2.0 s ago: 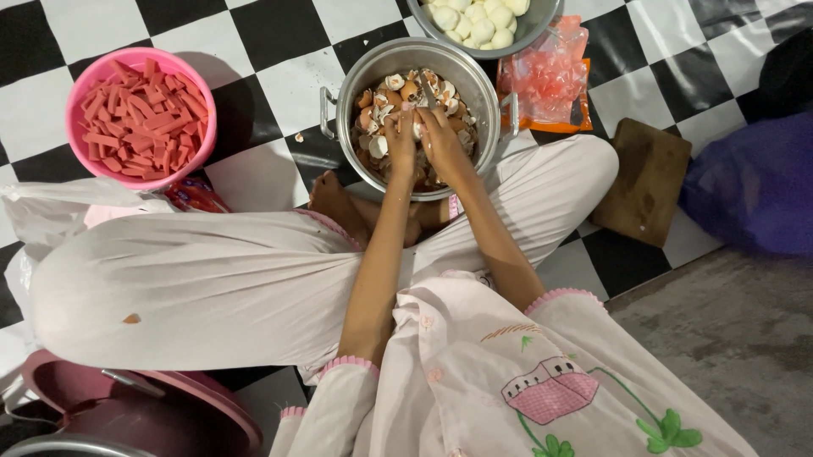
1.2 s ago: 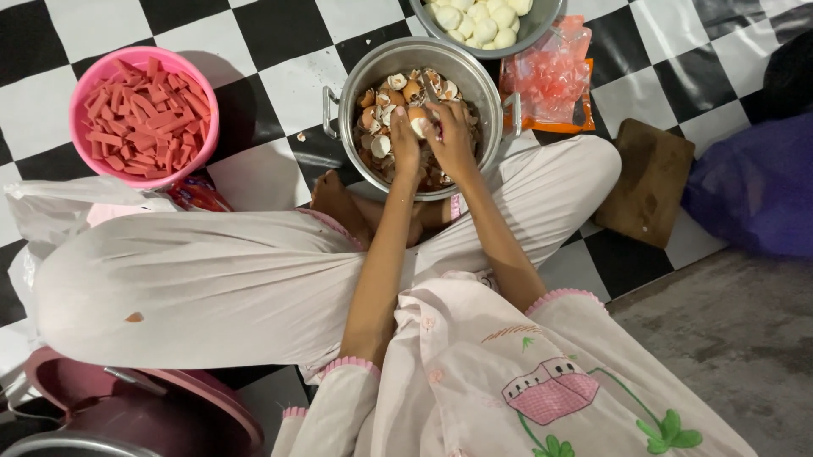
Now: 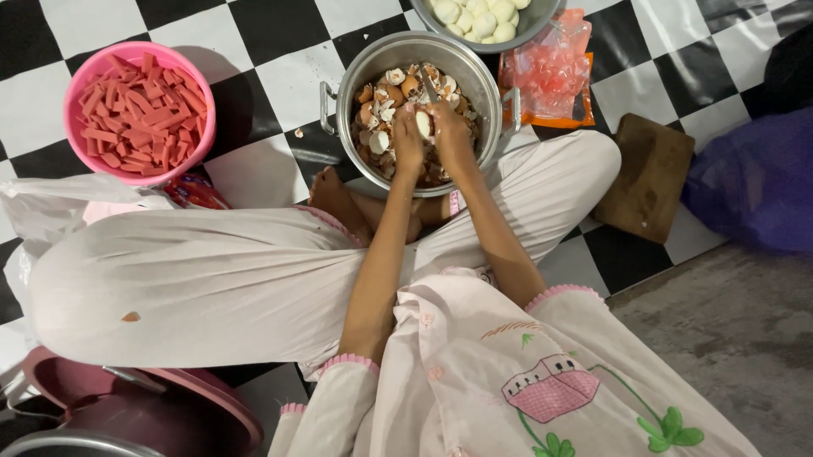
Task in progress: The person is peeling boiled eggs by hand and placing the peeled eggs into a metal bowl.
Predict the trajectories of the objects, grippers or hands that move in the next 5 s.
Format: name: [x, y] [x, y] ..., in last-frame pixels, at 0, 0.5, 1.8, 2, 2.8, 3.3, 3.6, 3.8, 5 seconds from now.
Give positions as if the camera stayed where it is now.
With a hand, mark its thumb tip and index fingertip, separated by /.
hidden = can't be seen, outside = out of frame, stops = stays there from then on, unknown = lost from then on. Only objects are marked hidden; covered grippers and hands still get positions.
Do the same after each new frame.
left hand: [413, 108]/[424, 113] [410, 108]/[423, 109] [396, 101]/[392, 103] [398, 101]/[402, 101] [399, 101]/[402, 105] [398, 95]/[398, 99] [400, 105]/[413, 104] [408, 109]/[412, 105] [414, 106]/[421, 109]

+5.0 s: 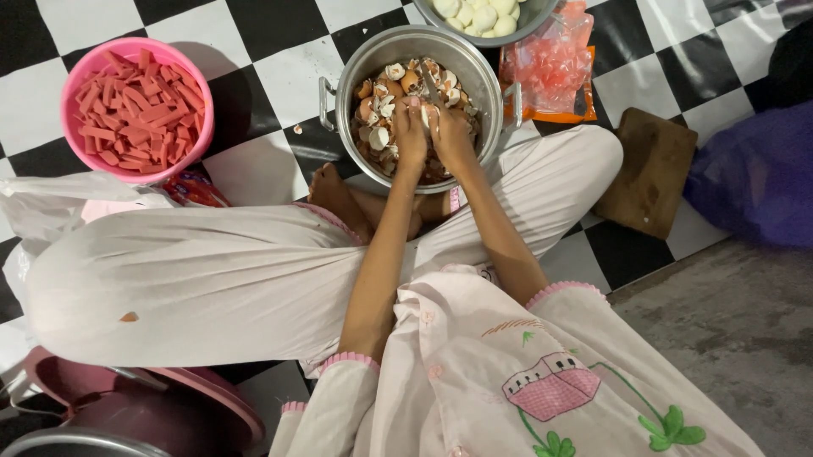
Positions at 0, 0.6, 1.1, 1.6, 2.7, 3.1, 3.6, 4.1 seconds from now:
left hand: [413, 100]/[421, 103] [397, 99]/[412, 111] [399, 98]/[414, 116] [396, 100]/[419, 99] [395, 103]/[408, 101] [394, 99]/[401, 102] [404, 93]/[422, 105] [403, 104]/[414, 109]
right hand: [432, 108]/[432, 97] [433, 107]/[427, 114] [428, 115]/[427, 108] [444, 112]/[439, 81] [430, 112]/[427, 100] [431, 108]/[428, 98] [433, 106]/[421, 97] [434, 104]/[428, 98]

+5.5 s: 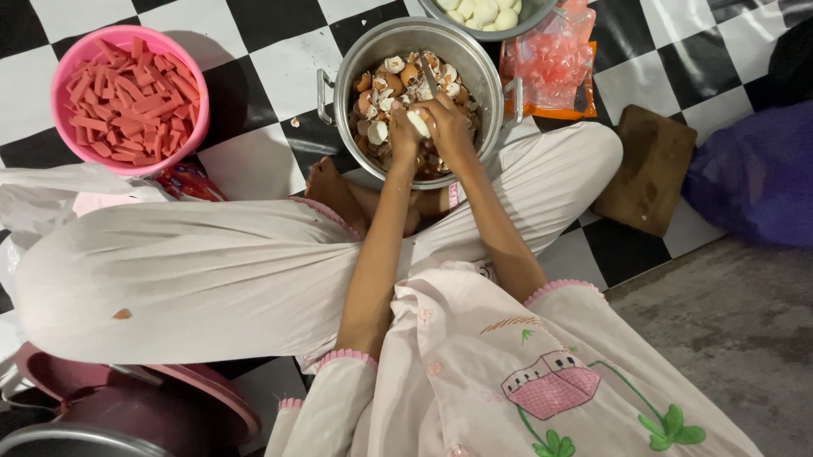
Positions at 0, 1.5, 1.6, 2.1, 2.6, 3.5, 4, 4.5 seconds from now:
boiled egg: [418, 122] [431, 108] [433, 107] [423, 101] [422, 116] [411, 109] [409, 98] [415, 95]
left hand: [399, 100]/[411, 106] [439, 120]/[433, 97] [440, 120]/[434, 96] [429, 102]/[412, 98] [410, 98]/[426, 106] [389, 91]/[423, 98] [400, 98]/[413, 90] [408, 95]/[412, 89]
right hand: [425, 108]/[414, 109] [450, 107]/[441, 94] [450, 108]/[442, 92] [461, 100]/[453, 80] [431, 111]/[425, 99] [462, 111]/[445, 94] [461, 99]/[452, 75] [417, 112]/[425, 78]

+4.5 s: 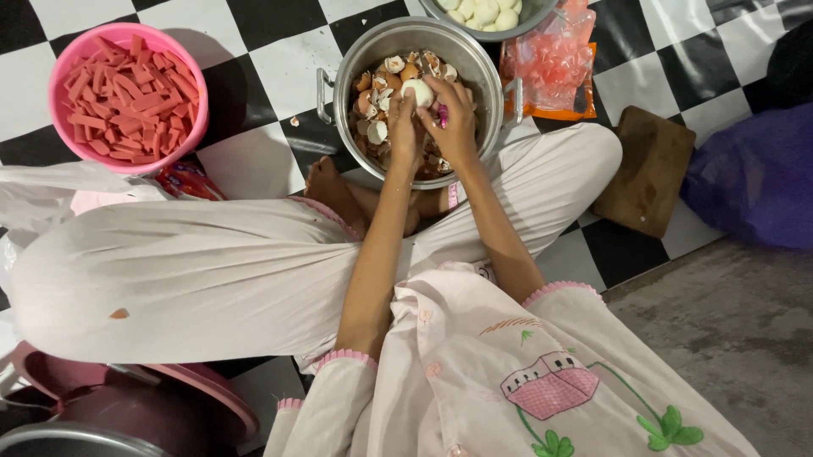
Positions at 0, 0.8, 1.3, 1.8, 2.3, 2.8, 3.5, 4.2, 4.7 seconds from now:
boiled egg: [417, 94] [429, 93] [427, 91] [429, 99] [471, 33] hidden hidden hidden hidden
small knife with pink handle: [440, 102] [440, 102] [440, 102] [440, 102] [440, 102] [442, 96] [441, 104] [454, 77] [464, 71]
left hand: [410, 94]/[414, 88] [430, 96]/[421, 88] [425, 93]/[418, 85] [408, 96]/[411, 95] [418, 105]/[420, 99] [385, 111]/[388, 106] [432, 142]/[414, 117] [441, 148]/[414, 110] [417, 103]/[405, 103]
right hand: [419, 111]/[427, 77] [432, 105]/[439, 80] [425, 102]/[434, 75] [428, 101]/[433, 88] [485, 32]/[470, 28] [431, 93]/[426, 91] [432, 115]/[441, 97] [444, 91]/[468, 55] [456, 91]/[479, 64]

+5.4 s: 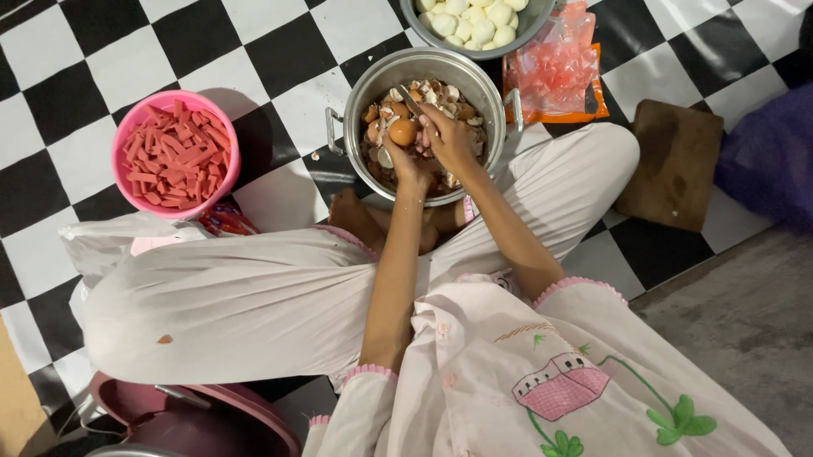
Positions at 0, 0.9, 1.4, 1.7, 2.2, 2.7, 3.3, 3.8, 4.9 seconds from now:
small knife with pink handle: [418, 114] [415, 130] [406, 130] [404, 120] [423, 109] [440, 104] stops
left hand: [378, 123]/[414, 130] [374, 126]/[407, 132] [385, 123]/[411, 123] [383, 120]/[408, 118] [394, 114]/[409, 115] [383, 119]/[413, 122] [383, 118]/[409, 119] [384, 125]/[410, 123] [394, 123]/[416, 124]
right hand: [421, 117]/[413, 101] [420, 138]/[408, 122] [412, 139]/[402, 120] [414, 133]/[404, 112] [425, 121]/[421, 103] [453, 110]/[445, 98] [408, 134]/[407, 114] [407, 144]/[412, 124] [413, 139]/[418, 114]

